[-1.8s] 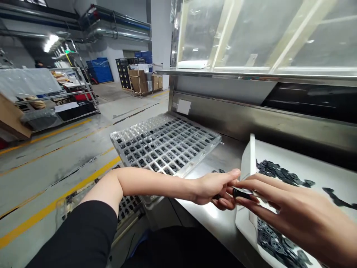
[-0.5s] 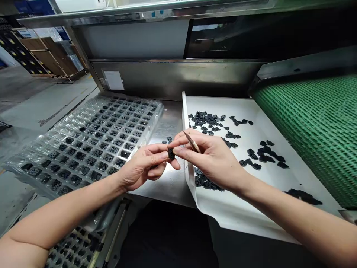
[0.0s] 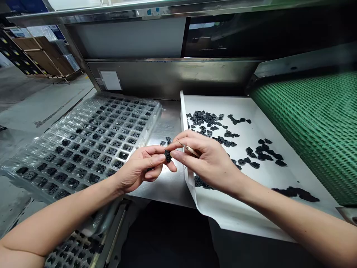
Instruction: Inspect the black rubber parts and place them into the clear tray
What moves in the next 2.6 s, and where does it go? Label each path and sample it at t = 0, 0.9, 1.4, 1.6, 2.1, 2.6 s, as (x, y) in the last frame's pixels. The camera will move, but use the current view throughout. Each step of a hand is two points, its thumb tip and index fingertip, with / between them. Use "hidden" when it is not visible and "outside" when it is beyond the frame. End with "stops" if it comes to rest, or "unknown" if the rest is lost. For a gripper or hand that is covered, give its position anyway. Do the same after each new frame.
thin metal trimming tool: (190, 150) (189, 158) (190, 159) stops
left hand: (167, 155)/(175, 153) (161, 151)/(168, 146) (162, 152)/(169, 150) (162, 152)/(168, 153) stops
right hand: (172, 152)/(167, 154) (177, 155)/(166, 143) (177, 156)/(165, 147) stops

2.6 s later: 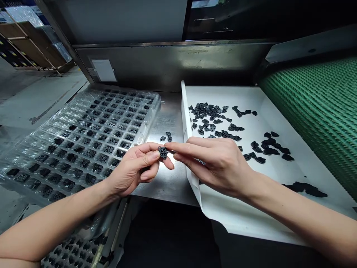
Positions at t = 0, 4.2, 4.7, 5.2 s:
small black rubber part: (163, 152) (178, 155) (176, 157) (165, 150)
left hand: (162, 151)/(170, 153) (178, 172)/(179, 158) (173, 181)/(177, 156) (166, 154)/(172, 148)

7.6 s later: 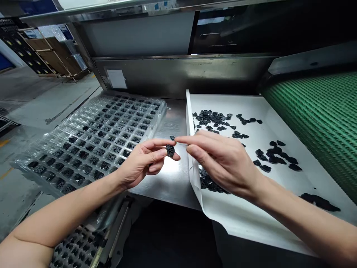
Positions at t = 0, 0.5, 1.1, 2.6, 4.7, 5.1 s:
thin metal trimming tool: (197, 160) (198, 158) (197, 159) (199, 161) hidden (190, 167)
small black rubber part: (170, 150) (170, 150) (169, 150) (169, 151) (34, 161) (28, 167)
left hand: (169, 151)/(175, 145) (168, 150)/(173, 142) (167, 150)/(173, 144) (167, 151)/(172, 145) (42, 156)/(41, 155) (0, 123)/(24, 127)
right hand: (189, 147)/(176, 141) (182, 156)/(174, 139) (183, 155)/(174, 140) (181, 157)/(174, 143) unknown

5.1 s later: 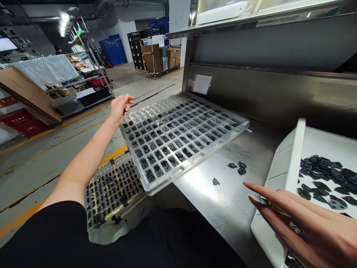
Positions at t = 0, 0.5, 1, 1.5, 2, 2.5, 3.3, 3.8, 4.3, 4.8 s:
thin metal trimming tool: (279, 212) (318, 219) (325, 220) (334, 221) (327, 219) (329, 213) (327, 208) (314, 200) (316, 205) (316, 211)
small black rubber part: hidden (244, 168) (278, 191) (290, 192) (282, 188) (276, 192) (268, 187) (264, 180) (266, 177) (265, 177)
left hand: (131, 94)/(135, 100) (247, 115)/(293, 151) (275, 131)/(325, 169) (296, 179)/(294, 199) (292, 189)/(274, 187) (276, 192)/(280, 185) (270, 190)/(273, 185) (265, 182)/(266, 176) (265, 176)/(269, 171) (265, 178)/(267, 172)
right hand: (264, 210)/(249, 186) (283, 198)/(281, 184) (275, 191)/(273, 181) (288, 197)/(293, 185) (295, 201)/(280, 184) (286, 193)/(278, 183) (288, 189)/(279, 181) (297, 190)/(282, 174) (288, 192)/(281, 173) (282, 194)/(276, 172)

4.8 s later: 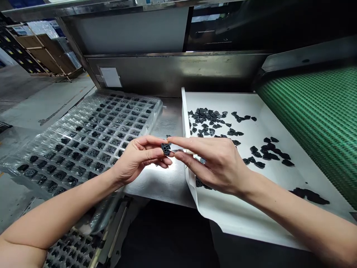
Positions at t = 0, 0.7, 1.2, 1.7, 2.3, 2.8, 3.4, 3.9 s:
thin metal trimming tool: (192, 155) (192, 156) (192, 155) (191, 155) (183, 153) (189, 152) stops
small black rubber part: (166, 149) (166, 150) (165, 150) (164, 150) (169, 159) (150, 138) (77, 144) (38, 147)
left hand: (165, 150)/(166, 143) (164, 151)/(165, 144) (164, 150)/(165, 146) (164, 150)/(166, 146) (167, 159)/(172, 155) (157, 140)/(160, 131) (52, 127)/(53, 123) (36, 146)/(38, 144)

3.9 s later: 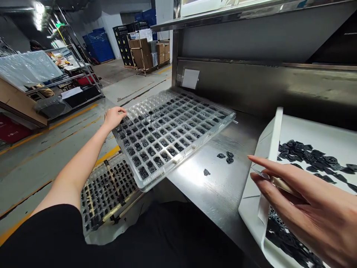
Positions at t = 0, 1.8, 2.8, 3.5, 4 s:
left hand: (125, 113)/(125, 112) outside outside unknown

